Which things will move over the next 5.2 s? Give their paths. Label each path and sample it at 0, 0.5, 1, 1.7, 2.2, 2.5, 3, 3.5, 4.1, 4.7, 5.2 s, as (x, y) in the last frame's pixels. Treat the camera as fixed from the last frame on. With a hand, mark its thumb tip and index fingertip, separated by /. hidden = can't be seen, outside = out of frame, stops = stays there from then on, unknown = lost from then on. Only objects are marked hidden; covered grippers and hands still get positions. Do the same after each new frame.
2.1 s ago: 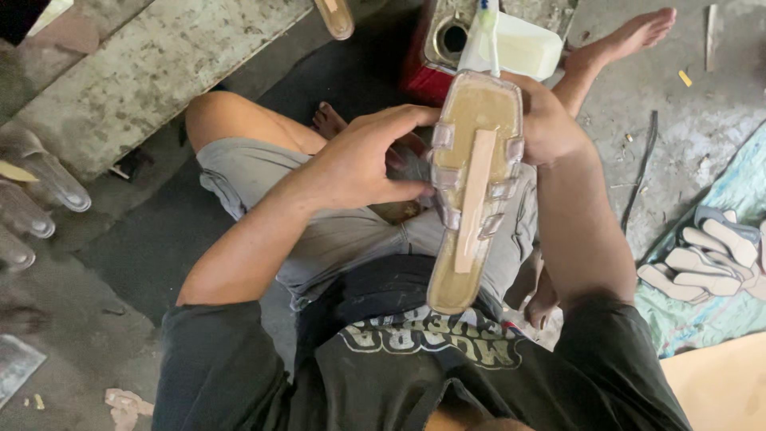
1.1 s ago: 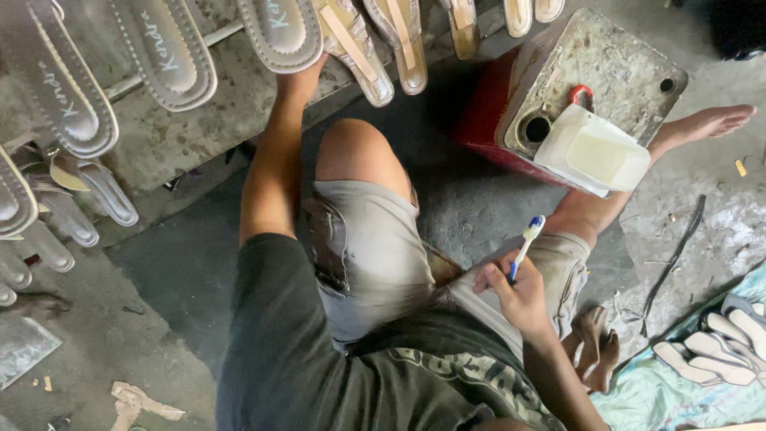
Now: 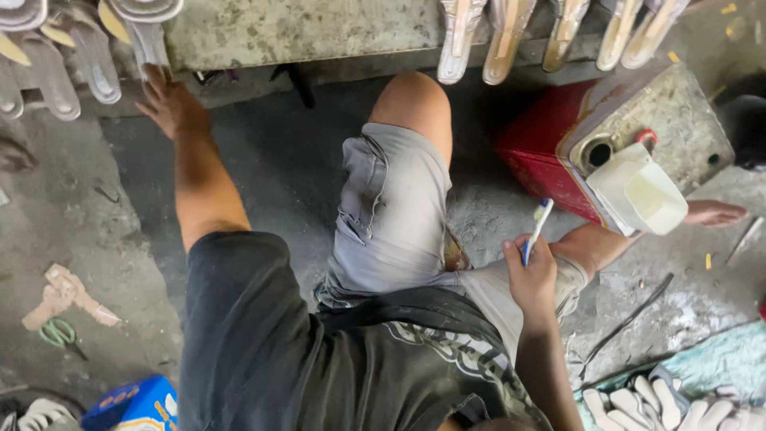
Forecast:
white and blue toothbrush: (535, 232) (540, 247) (607, 308) (605, 298) (603, 292) (587, 308) (595, 317) (597, 321) (605, 320) (606, 330) (710, 399)
wide-strap sandal with tan sole: (146, 42) (353, 117) (577, 259) (554, 273) (611, 267) (624, 270) (629, 277) (639, 318) (645, 331) (638, 353) (600, 322)
left hand: (181, 86)/(165, 61) (335, 200)/(334, 164) (543, 216)/(580, 188) (527, 294)/(529, 222) (556, 302)/(581, 278) (569, 311)/(589, 302) (573, 317)/(598, 309) (573, 343)/(619, 300) (580, 363)/(620, 281) (591, 368)/(614, 270) (582, 280)/(593, 244)
right hand: (509, 243)/(517, 248) (503, 262)/(517, 264) (544, 322)/(564, 323) (661, 223)/(657, 213) (613, 316)/(624, 303) (590, 324)/(600, 316) (598, 328)/(612, 326) (604, 328)/(617, 327) (610, 330)/(624, 329) (615, 335)/(630, 335) (694, 385)/(696, 369)

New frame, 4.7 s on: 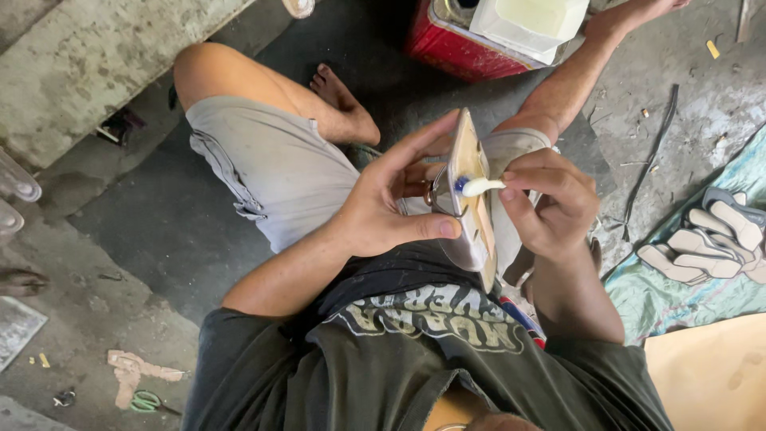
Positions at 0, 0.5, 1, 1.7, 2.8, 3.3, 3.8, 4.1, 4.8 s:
white and blue toothbrush: (491, 184) (608, 203) (545, 185) (483, 166) (494, 156) (481, 215) (492, 202) (490, 193) (543, 262)
wide-strap sandal with tan sole: (469, 198) (450, 182) (414, 185) (454, 180) (459, 219) (443, 175) (426, 151) (430, 145) (453, 127)
left hand: (454, 236)/(450, 117) (417, 147)/(441, 99) (376, 152)/(411, 141) (434, 194)/(427, 104) (434, 241)/(448, 139) (427, 193)/(409, 100) (428, 172)/(382, 84) (429, 170)/(383, 86) (414, 124)/(391, 73)
right hand: (504, 185)/(513, 177) (588, 196)/(583, 177) unknown

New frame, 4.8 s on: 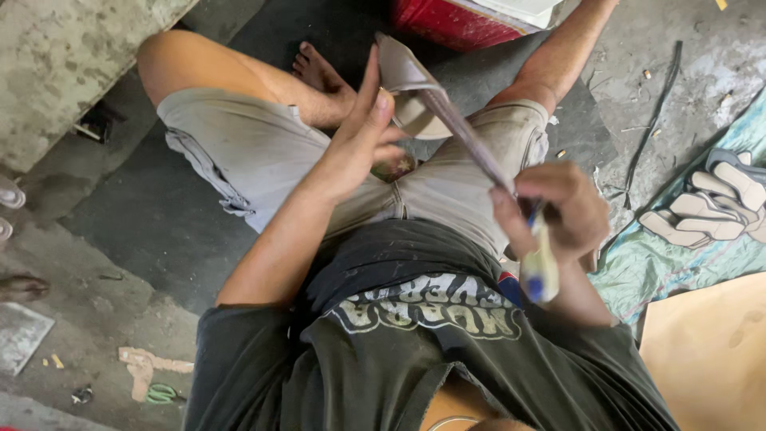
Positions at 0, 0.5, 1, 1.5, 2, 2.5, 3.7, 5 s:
white and blue toothbrush: (537, 245) (573, 80) (517, 121) (467, 157) (444, 179) (450, 195) (476, 120) (432, 221)
wide-strap sandal with tan sole: (437, 108) (449, 104) (377, 99) (408, 137) (401, 125) (395, 123) (419, 176) (383, 130)
left hand: (395, 107)/(367, 52) (431, 146)/(405, 77) (400, 145)/(347, 70) (421, 152)/(387, 144) (414, 138)/(392, 134) (410, 137)/(389, 102) (402, 187)/(420, 108) (372, 121)/(367, 50)
right hand: (496, 187)/(520, 183) (538, 101)/(547, 92) unknown

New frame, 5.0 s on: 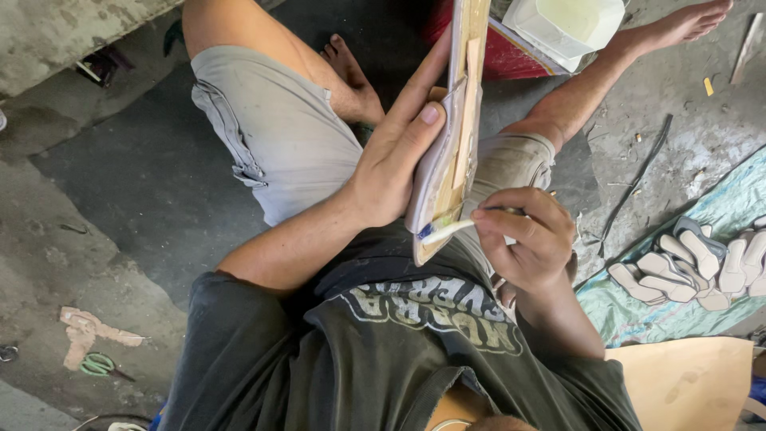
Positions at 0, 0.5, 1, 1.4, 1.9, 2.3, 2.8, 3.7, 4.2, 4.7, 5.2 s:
white and blue toothbrush: (460, 225) (464, 188) (556, 96) (612, 9) (566, 40) (564, 115) (544, 120) (546, 141) (538, 130) (563, 152) (603, 64)
wide-strap sandal with tan sole: (455, 126) (426, 126) (433, 98) (459, 84) outside outside outside outside stops
multi-strap sandal with tan sole: outside outside outside outside outside outside outside outside (7, 75) (515, 86) (458, 148)
left hand: (440, 116)/(445, 50) (404, 96)/(426, 41) (417, 113)/(397, 40) (446, 235)/(452, 150) (352, 66)/outside outside outside (6, 128)/outside (63, 178)/(41, 174) (444, 170)/(448, 131) (419, 91)/(444, 76)
right hand: (480, 216)/(483, 213) (492, 182)/(492, 179) (521, 119)/(498, 96) (548, 81)/(536, 51) (536, 45)/(525, 32) (537, 113)/(537, 108) (517, 119)/(518, 117) (510, 143)/(524, 136) (487, 142)/(503, 141) (490, 168)/(514, 172) (603, 96)/(611, 86)

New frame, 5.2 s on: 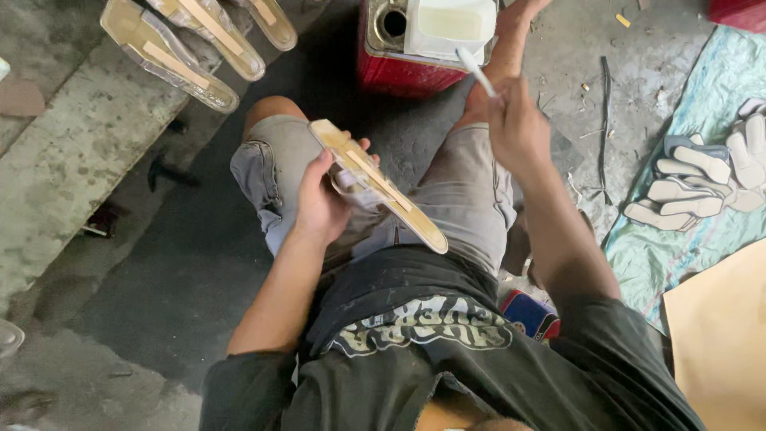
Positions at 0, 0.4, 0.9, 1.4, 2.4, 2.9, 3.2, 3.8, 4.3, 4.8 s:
white and blue toothbrush: (481, 77) (472, 102) (459, 136) (444, 172) (441, 182) (445, 195) (454, 189) (463, 211) (444, 183) (460, 179)
multi-strap sandal with tan sole: (376, 186) (360, 174) (384, 130) (395, 133) (418, 179) (418, 187) (429, 199) (421, 207) (405, 192) (407, 202)
left hand: (326, 152)/(349, 132) (379, 207)/(326, 140) (403, 186)/(370, 152) (418, 198)/(400, 182) (426, 231)/(398, 169) (427, 244)/(396, 155) (428, 252)/(403, 150) (414, 241)/(401, 139) (377, 170)/(385, 113) (381, 173)/(392, 119)
right hand: (491, 101)/(496, 91) (486, 28)/(486, 24) (484, 149)/(481, 139) (459, 186)/(459, 177) (454, 187)/(456, 179) (459, 192)/(464, 186) (469, 184)/(474, 178) (477, 195)/(481, 186) (459, 175)/(465, 170) (472, 180)/(477, 173)

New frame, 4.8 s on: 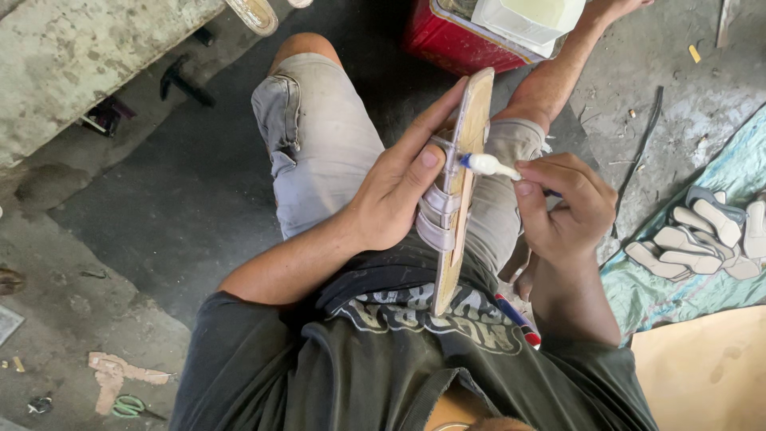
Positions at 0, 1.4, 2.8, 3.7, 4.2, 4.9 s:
white and blue toothbrush: (505, 171) hidden (485, 168) (490, 205) (491, 212) (522, 267)
multi-strap sandal with tan sole: (460, 189) (416, 175) (456, 188) (446, 163) (449, 158) (434, 125)
left hand: (436, 151)/(453, 91) (385, 133)/(404, 104) (439, 177)/(431, 107) (425, 154)/(411, 85) (425, 145)/(414, 75) (396, 92)/(389, 46)

